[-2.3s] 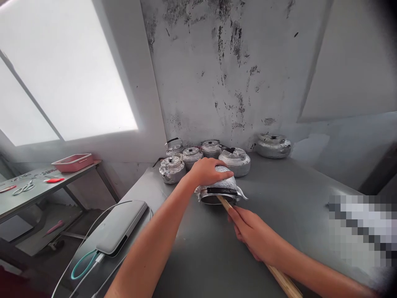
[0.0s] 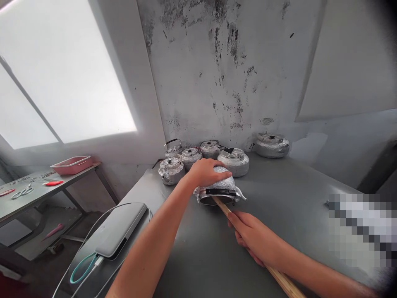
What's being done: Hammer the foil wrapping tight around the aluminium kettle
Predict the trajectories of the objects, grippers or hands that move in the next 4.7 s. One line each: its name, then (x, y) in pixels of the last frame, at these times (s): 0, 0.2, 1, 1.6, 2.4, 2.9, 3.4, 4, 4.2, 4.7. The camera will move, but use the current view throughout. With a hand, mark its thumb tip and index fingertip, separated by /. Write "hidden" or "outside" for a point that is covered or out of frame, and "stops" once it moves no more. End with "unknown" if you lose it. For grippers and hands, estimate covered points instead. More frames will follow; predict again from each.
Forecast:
wooden-handled hammer: (254, 246) (251, 245) (253, 243) (255, 244) (252, 244) (239, 245) stops
right hand: (229, 211)/(230, 228) (228, 210)/(230, 227) (228, 211)/(231, 228) (229, 209)/(230, 226) (229, 213)/(235, 232) (224, 226)/(230, 238) (220, 222)/(228, 237) (223, 221)/(230, 239) (223, 225)/(230, 243) (226, 221)/(232, 241)

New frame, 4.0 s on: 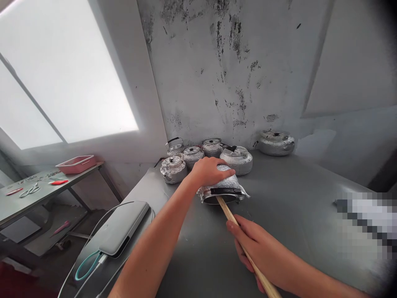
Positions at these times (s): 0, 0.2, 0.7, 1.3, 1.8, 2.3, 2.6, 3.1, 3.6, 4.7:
right hand: (226, 221)/(234, 240) (227, 225)/(234, 243) (230, 221)/(236, 241) (230, 220)/(236, 239) (226, 223)/(234, 243) (226, 221)/(236, 241) (229, 217)/(238, 236) (227, 213)/(231, 227) (226, 212)/(226, 224) (229, 213)/(231, 227)

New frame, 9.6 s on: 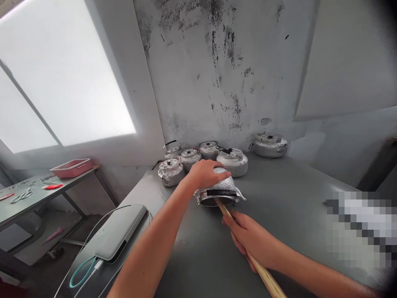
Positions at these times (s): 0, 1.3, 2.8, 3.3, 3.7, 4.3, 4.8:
wooden-handled hammer: (244, 248) (245, 245) (245, 245) (247, 245) (250, 245) stops

